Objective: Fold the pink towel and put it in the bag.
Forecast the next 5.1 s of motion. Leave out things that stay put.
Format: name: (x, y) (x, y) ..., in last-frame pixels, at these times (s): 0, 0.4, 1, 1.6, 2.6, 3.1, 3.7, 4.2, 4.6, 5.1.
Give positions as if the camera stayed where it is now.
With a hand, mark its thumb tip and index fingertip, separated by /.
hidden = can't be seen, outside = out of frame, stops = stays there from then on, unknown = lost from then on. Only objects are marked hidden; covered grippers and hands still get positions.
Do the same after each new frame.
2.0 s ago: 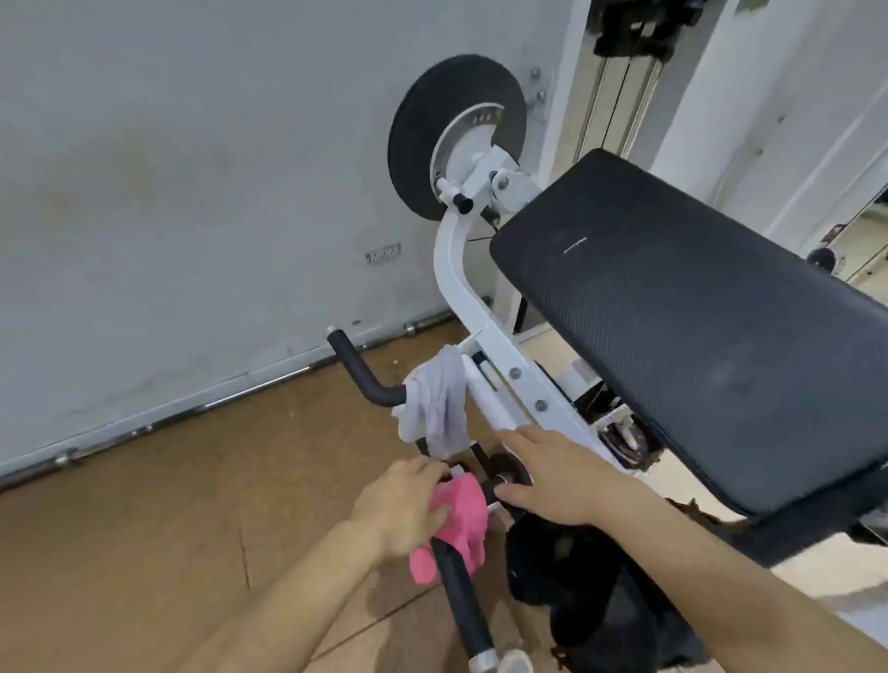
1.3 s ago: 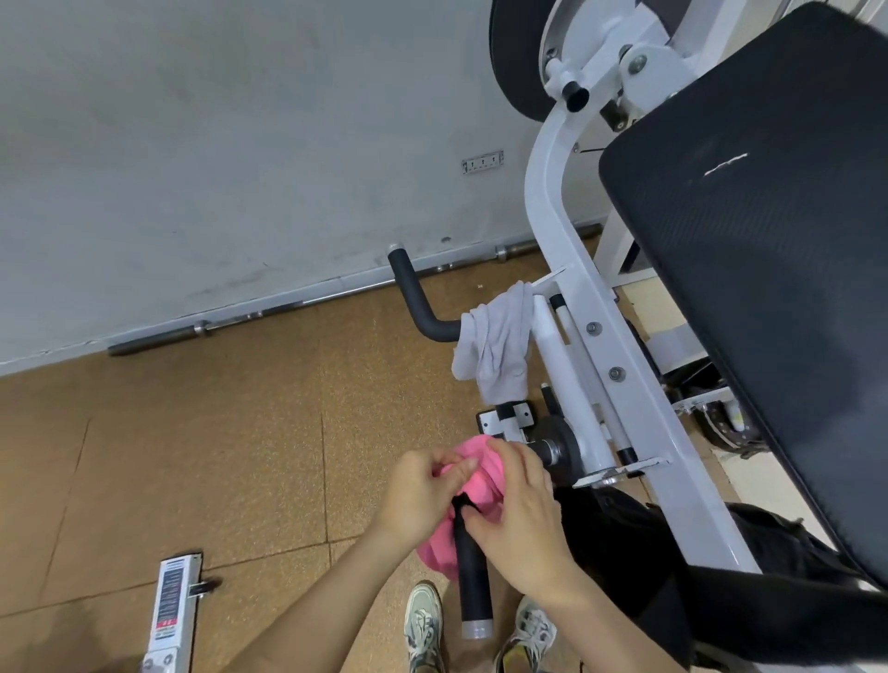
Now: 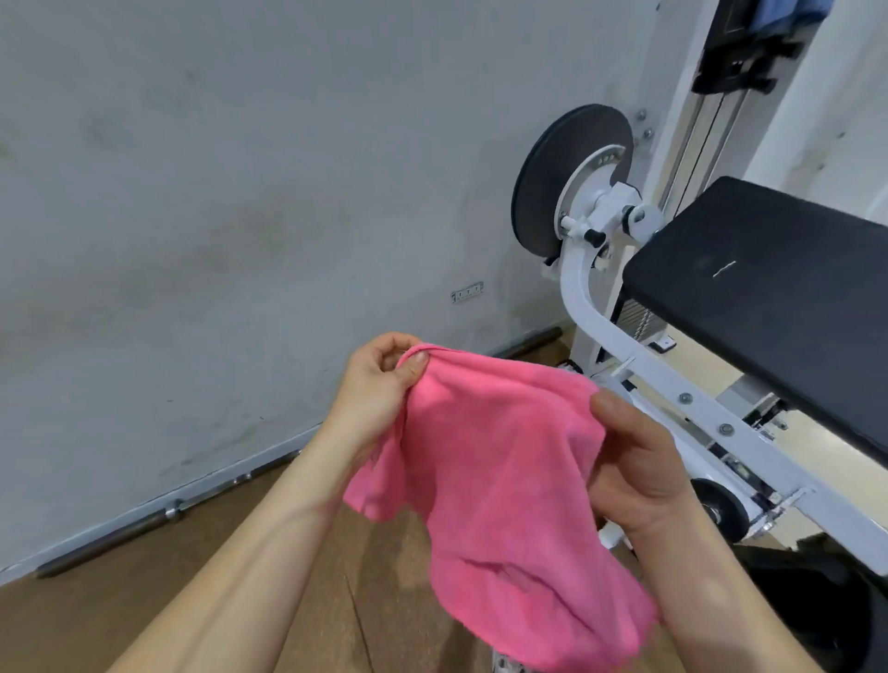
pink towel: (506, 493) (622, 328) (640, 325) (723, 293) (774, 279) (788, 285) (837, 290) (872, 300) (887, 313) outside
left hand: (425, 355)/(427, 355) (501, 310)/(515, 315) (552, 252)/(576, 256) (658, 197)/(668, 201) (713, 177)/(715, 166) (764, 252)/(814, 228) outside outside outside outside
right hand: (557, 385)/(515, 376) (702, 273)/(715, 269) (766, 304)/(760, 303) outside outside outside outside outside outside outside

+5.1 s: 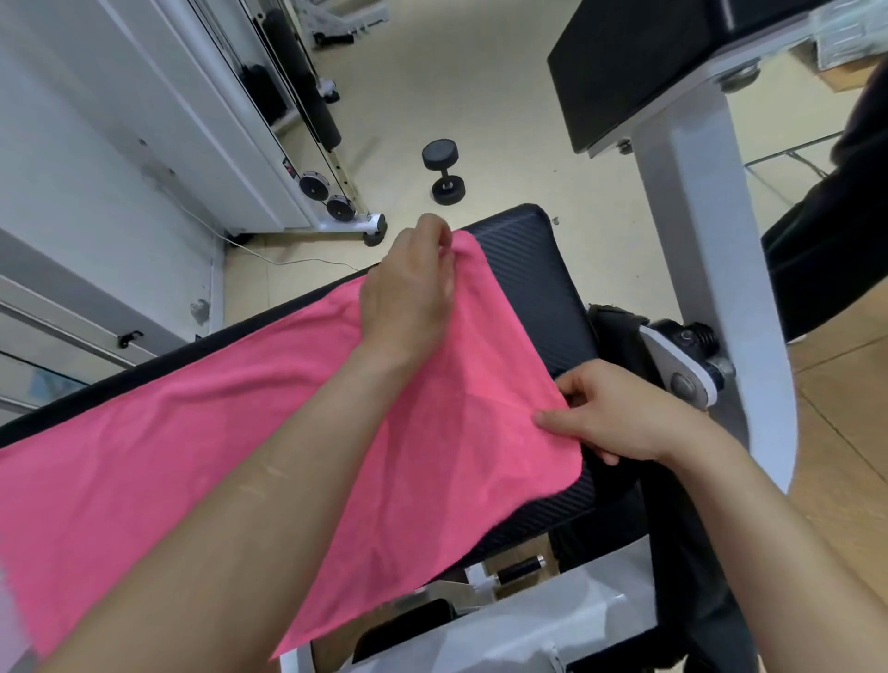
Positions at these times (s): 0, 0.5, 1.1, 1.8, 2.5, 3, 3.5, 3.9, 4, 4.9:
pink towel: (368, 465) (388, 452) (302, 463) (273, 481) (123, 601) (127, 596) (107, 595) (153, 561) (160, 556) (138, 566)
left hand: (444, 249)/(441, 238) (476, 246)/(478, 241) (555, 564)/(547, 508) (565, 496)/(554, 500) outside outside outside outside (3, 472)/outside outside
right hand: (530, 419)/(547, 435) (558, 418)/(598, 434) (594, 465)/(604, 458) (499, 278)/(499, 272) (68, 458)/(59, 454) outside outside (107, 457)/(100, 412) (137, 438)/(126, 407) (191, 404)/(191, 394)

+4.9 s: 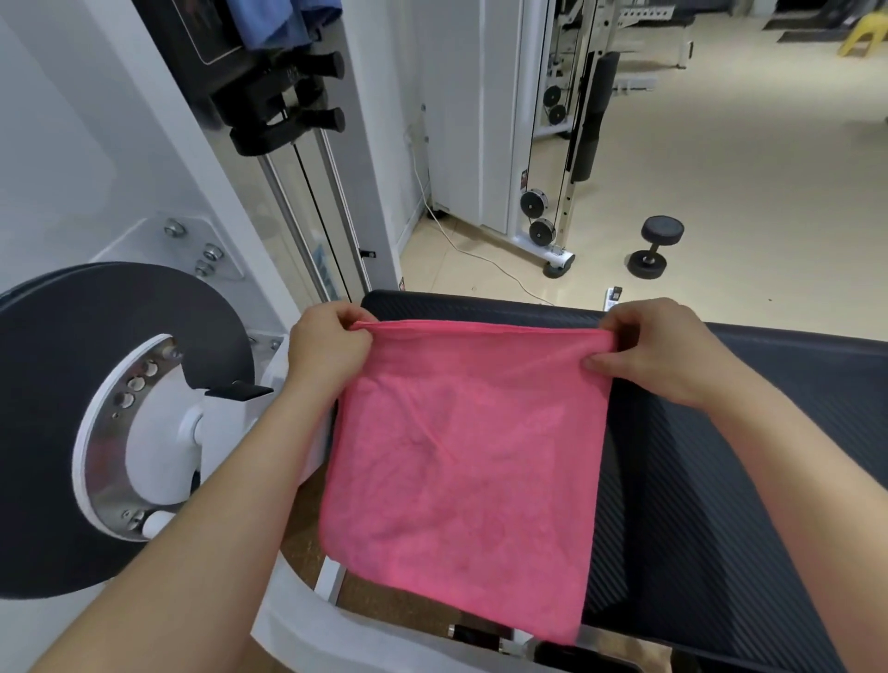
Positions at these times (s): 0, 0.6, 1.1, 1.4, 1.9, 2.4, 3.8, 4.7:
pink towel: (469, 465) (564, 507) outside outside (726, 616) (617, 514) (597, 456) (595, 454)
left hand: (357, 335)/(382, 324) (460, 328)/(488, 295) (736, 539)/(684, 502) (712, 619)/(723, 601) (533, 533)/(556, 531) (494, 365)/(509, 364) (453, 550)/(449, 571) (512, 592)/(524, 583)
right hand: (582, 362)/(597, 356) (779, 505)/(748, 452) (801, 426)/(753, 436) outside outside (778, 381)/(765, 386) (734, 594)/(755, 627) (632, 625)/(621, 599)

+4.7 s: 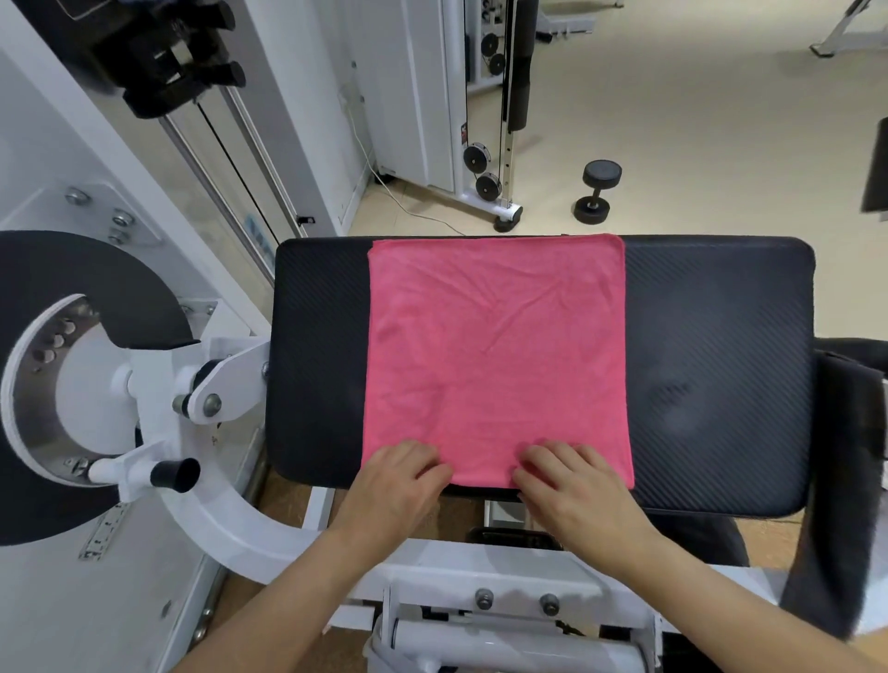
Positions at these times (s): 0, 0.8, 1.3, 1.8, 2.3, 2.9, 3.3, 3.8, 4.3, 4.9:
pink towel: (497, 361) (489, 386) (487, 357) (488, 346) (486, 343) (504, 339) (468, 337) (461, 336) (473, 344) (458, 397)
left hand: (435, 484)/(443, 474) (420, 479)/(427, 489) (382, 320)/(388, 310) (378, 292)/(375, 291) (378, 292)/(367, 287) (405, 363)/(406, 361) (393, 407)/(378, 397) (384, 392)/(378, 364) (429, 439)/(432, 415) (445, 379)/(455, 375)
right hand: (529, 491)/(521, 473) (565, 493)/(555, 492) (583, 310)/(574, 303) (592, 283)/(588, 280) (582, 286)/(585, 276) (593, 226)/(580, 202) (462, 398)/(456, 373) (446, 449)/(422, 400) (441, 453)/(428, 431) (490, 344)/(467, 347)

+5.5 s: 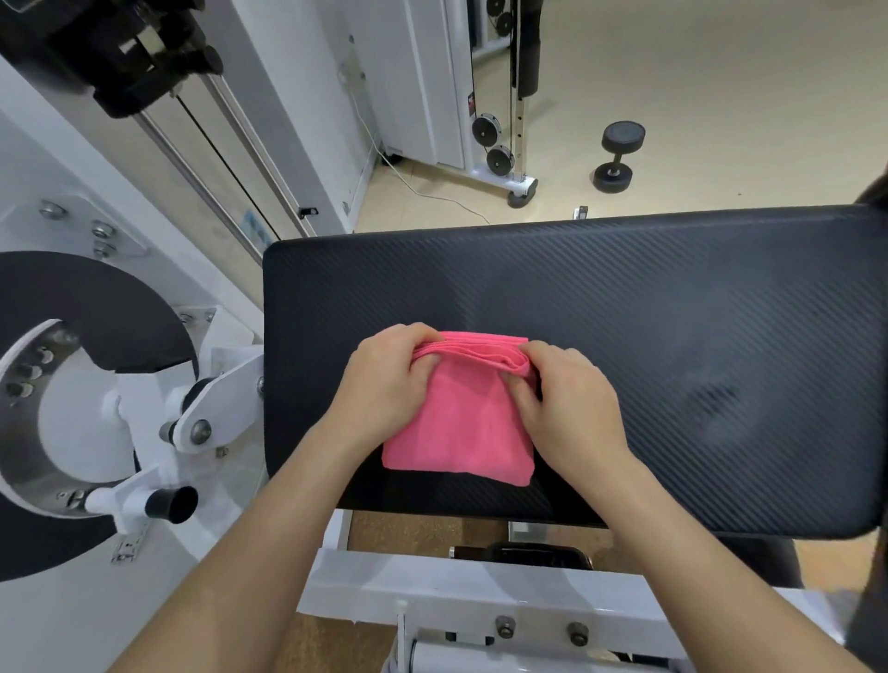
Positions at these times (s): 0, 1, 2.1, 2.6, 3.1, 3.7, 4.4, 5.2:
pink towel: (465, 409) (488, 277) (496, 403) (490, 390) (491, 382) (497, 362) (522, 431) outside
left hand: (435, 347)/(444, 337) (419, 289)/(428, 263) (464, 454)/(477, 417) (457, 404)/(468, 384) (455, 373)/(433, 348) (447, 400)/(450, 345) (454, 415)/(484, 429) outside
right hand: (507, 363)/(513, 363) (529, 297)/(527, 267) (537, 452)/(524, 417) (531, 393)/(531, 370) (526, 374)/(529, 339) (514, 400)/(534, 346) (595, 388)/(568, 435) outside

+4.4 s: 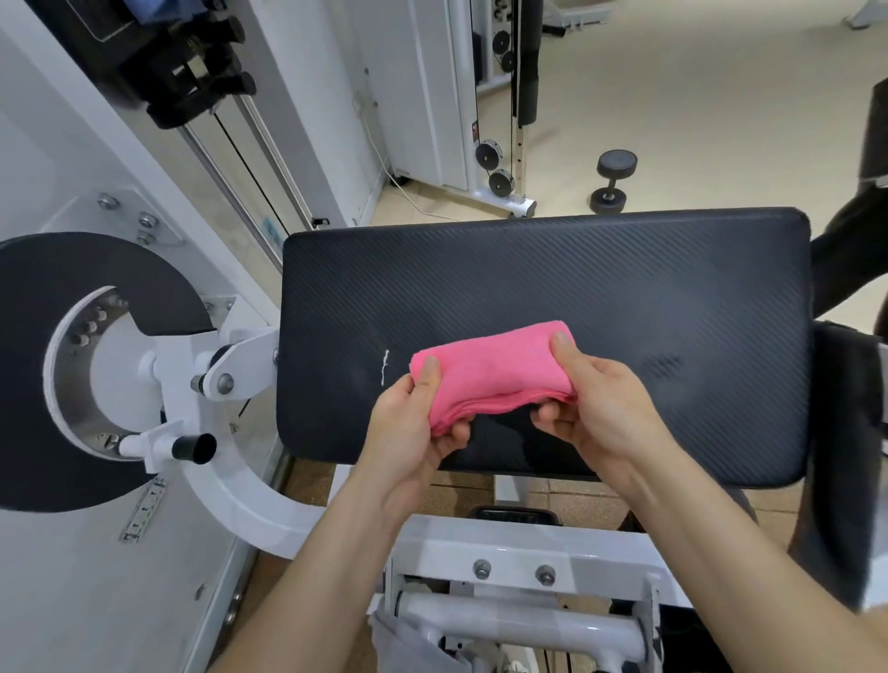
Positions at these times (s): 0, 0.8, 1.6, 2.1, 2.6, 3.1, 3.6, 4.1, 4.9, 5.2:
pink towel: (493, 372) outside outside (766, 660) (680, 657) outside outside outside outside outside
black shoulder bag: hidden outside outside outside outside outside (689, 628) outside outside outside
left hand: (438, 358)/(463, 375) outside outside/(782, 637) outside outside outside outside outside outside outside/(762, 646)
right hand: (551, 335)/(529, 373) outside outside/(779, 643) outside/(761, 637) (686, 664)/(663, 619) outside outside outside outside outside

